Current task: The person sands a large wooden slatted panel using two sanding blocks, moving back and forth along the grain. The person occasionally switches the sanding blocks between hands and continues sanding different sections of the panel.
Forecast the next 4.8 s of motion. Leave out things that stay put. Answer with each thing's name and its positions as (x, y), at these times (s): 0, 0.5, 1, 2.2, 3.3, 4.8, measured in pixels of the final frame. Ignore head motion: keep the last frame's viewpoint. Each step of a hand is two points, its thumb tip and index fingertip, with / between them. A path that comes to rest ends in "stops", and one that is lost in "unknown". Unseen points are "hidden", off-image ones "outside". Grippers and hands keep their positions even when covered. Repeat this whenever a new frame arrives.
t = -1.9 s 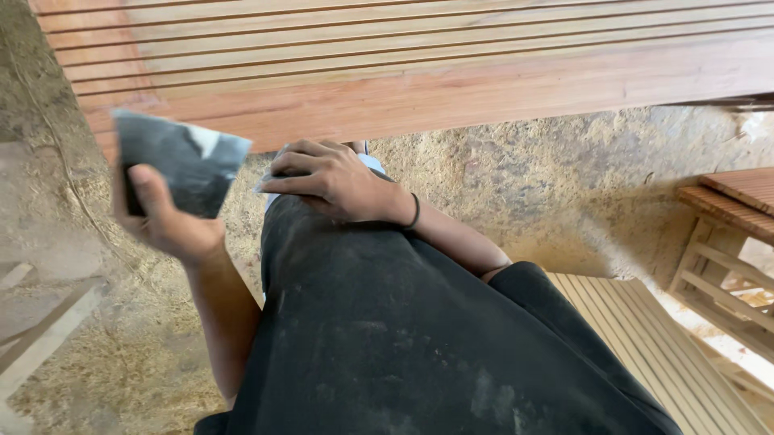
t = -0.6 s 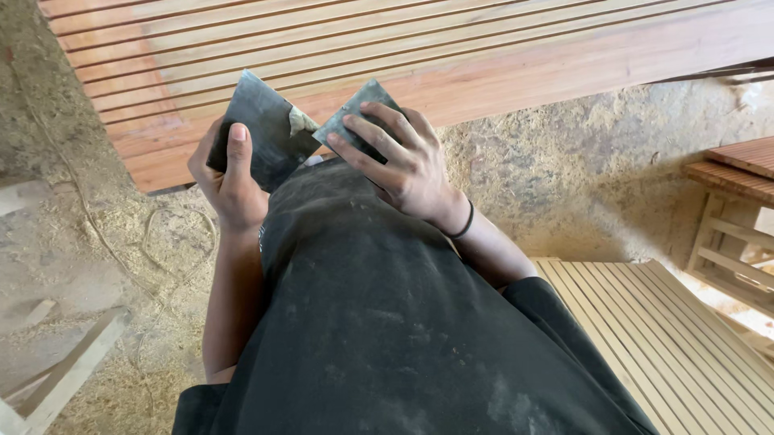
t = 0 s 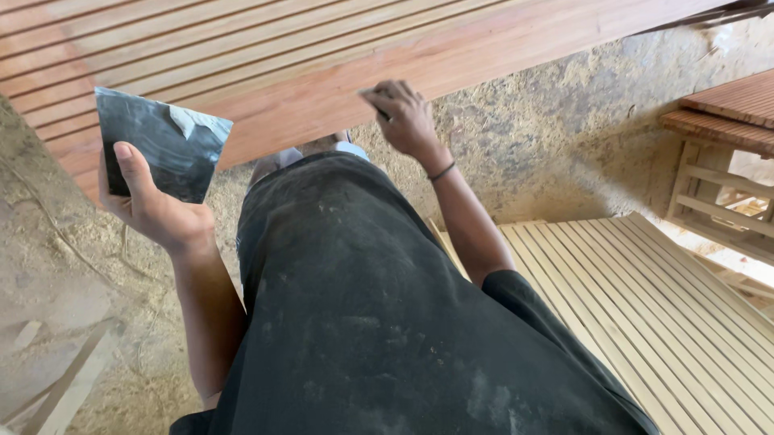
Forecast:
wide dark metal putty scraper: (162, 145) (187, 158) (200, 142) (172, 114) outside (265, 13)
small dark metal putty scraper: (379, 103) (396, 80) (384, 66) (236, 139) (396, 21) outside
left hand: (116, 146)/(129, 126) (151, 158)/(155, 141) (164, 137)/(178, 127) (114, 94)/(143, 83) outside outside
right hand: (378, 109)/(361, 96) (387, 95)/(375, 75) (385, 75)/(378, 63) (251, 159)/(202, 143) (400, 45)/(381, 10) outside

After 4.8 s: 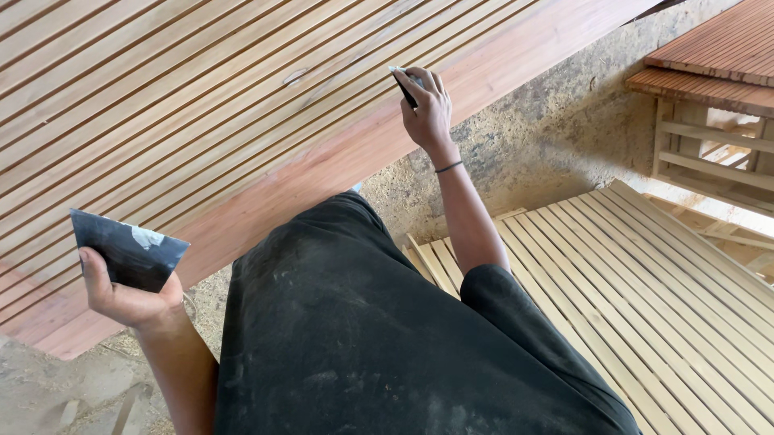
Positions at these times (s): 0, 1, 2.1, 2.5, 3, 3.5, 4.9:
wide dark metal putty scraper: (128, 251) (174, 245) (185, 229) (195, 223) (199, 211) (200, 209) (212, 197)
small dark metal putty scraper: (406, 86) (391, 69) (415, 27) (396, 31) (405, 27) (418, 19) (451, 1)
left hand: (76, 252)/(107, 238) (128, 244)/(146, 223) (144, 228)/(159, 211) (152, 218)/(170, 204) (159, 206)/(174, 192) (161, 206)/(178, 193) (173, 191)/(190, 179)
right hand: (409, 97)/(396, 69) (385, 87)/(370, 64) (410, 46)/(394, 22) (388, 52)/(374, 28) (398, 49)/(385, 26) (412, 41)/(398, 16) (445, 20)/outside

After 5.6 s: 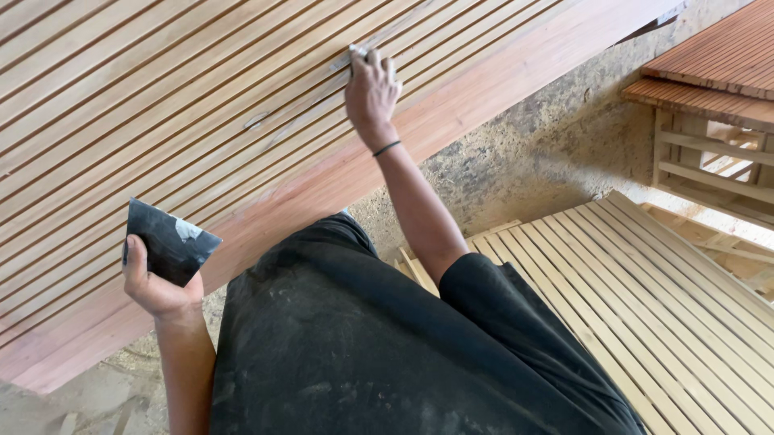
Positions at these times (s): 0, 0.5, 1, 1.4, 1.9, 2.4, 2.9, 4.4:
wide dark metal putty scraper: (169, 243) (174, 241) (181, 240) (182, 233) (183, 231) (189, 224) (191, 221) (285, 276)
small dark metal putty scraper: (358, 60) (334, 83) (423, 34) (424, 31) (436, 27) (447, 16) (463, 11) (343, 316)
left hand: (127, 236)/(146, 221) (134, 239)/(153, 220) (140, 234)/(160, 223) (142, 227)/(159, 211) (144, 224)/(164, 212) (150, 217)/(167, 204) (154, 213)/(173, 200) (254, 277)/(262, 251)
right hand: (356, 64)/(355, 49) (337, 88)/(326, 77) (418, 49)/(400, 30) (425, 48)/(405, 31) (437, 39)/(418, 22) (452, 38)/(427, 13) (467, 20)/(449, 2) (361, 327)/(349, 305)

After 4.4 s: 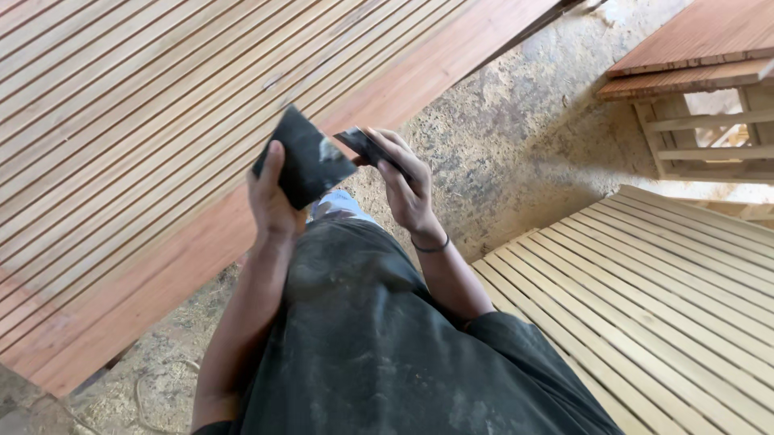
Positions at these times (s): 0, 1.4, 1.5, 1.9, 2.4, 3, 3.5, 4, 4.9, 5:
wide dark metal putty scraper: (304, 158) (468, 90) (461, 76) outside (380, 15) (362, 37) (368, 16) (368, 18) (368, 15) (371, 10)
small dark metal putty scraper: (362, 146) (561, 91) (547, 76) (486, 1) outside outside outside outside outside outside
left hand: (275, 146)/(281, 137) (458, 78)/(452, 78) (451, 59)/(449, 57) outside (362, 1)/outside (343, 25)/(339, 29) (347, 5)/(349, 8) (348, 8)/(349, 9) (348, 4)/(348, 5) outside/(352, 1)
right hand: (381, 162)/(366, 129) (557, 116)/(541, 96) (546, 98)/(528, 81) outside outside outside outside outside outside outside

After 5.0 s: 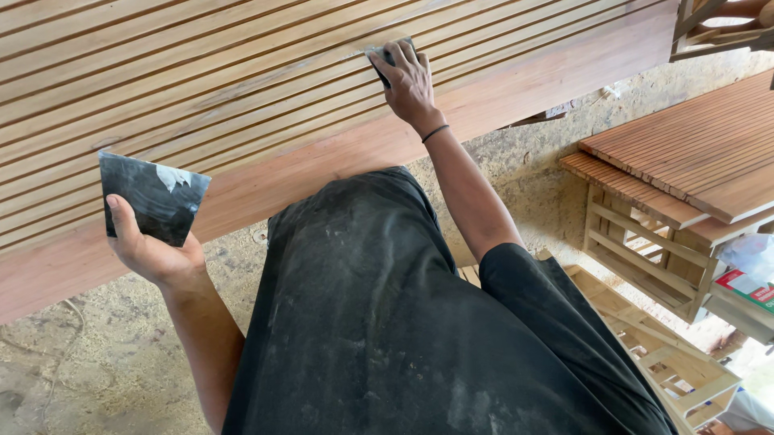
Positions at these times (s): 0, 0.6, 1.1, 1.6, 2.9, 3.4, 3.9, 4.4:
wide dark metal putty scraper: (152, 198) (151, 204) (157, 196) (155, 197) (247, 171) (211, 221) (226, 248) (207, 223)
small dark metal putty scraper: (392, 62) (401, 57) (410, 51) (414, 36) (297, 214) (335, 239) (315, 230) (314, 221)
left hand: (106, 200)/(129, 181) (111, 206)/(133, 185) (112, 194)/(131, 171) (112, 196)/(129, 171) (212, 156)/(230, 143) (173, 200)/(196, 175) (212, 228)/(226, 208) (171, 208)/(192, 183)
right hand: (387, 77)/(372, 53) (397, 72)/(380, 51) (408, 62)/(392, 41) (419, 42)/(414, 23) (314, 229)/(282, 219) (334, 243)/(328, 219) (276, 219)/(322, 201) (324, 219)/(329, 207)

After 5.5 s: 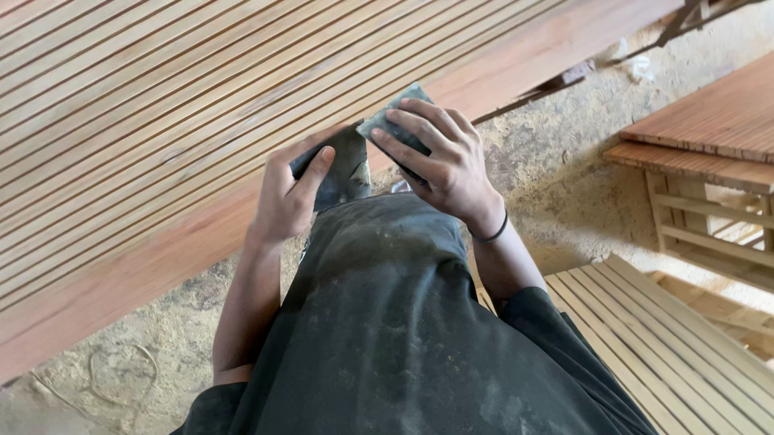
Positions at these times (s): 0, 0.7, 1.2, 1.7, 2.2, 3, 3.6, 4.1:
wide dark metal putty scraper: (335, 168) (726, 130) outside outside outside outside outside outside
small dark metal putty scraper: (400, 130) (733, 164) outside outside outside outside outside outside
left hand: (333, 150)/(348, 129) (759, 114)/(747, 113) outside outside outside outside outside outside
right hand: (398, 162)/(374, 132) (714, 181)/(731, 153) outside outside outside outside outside outside

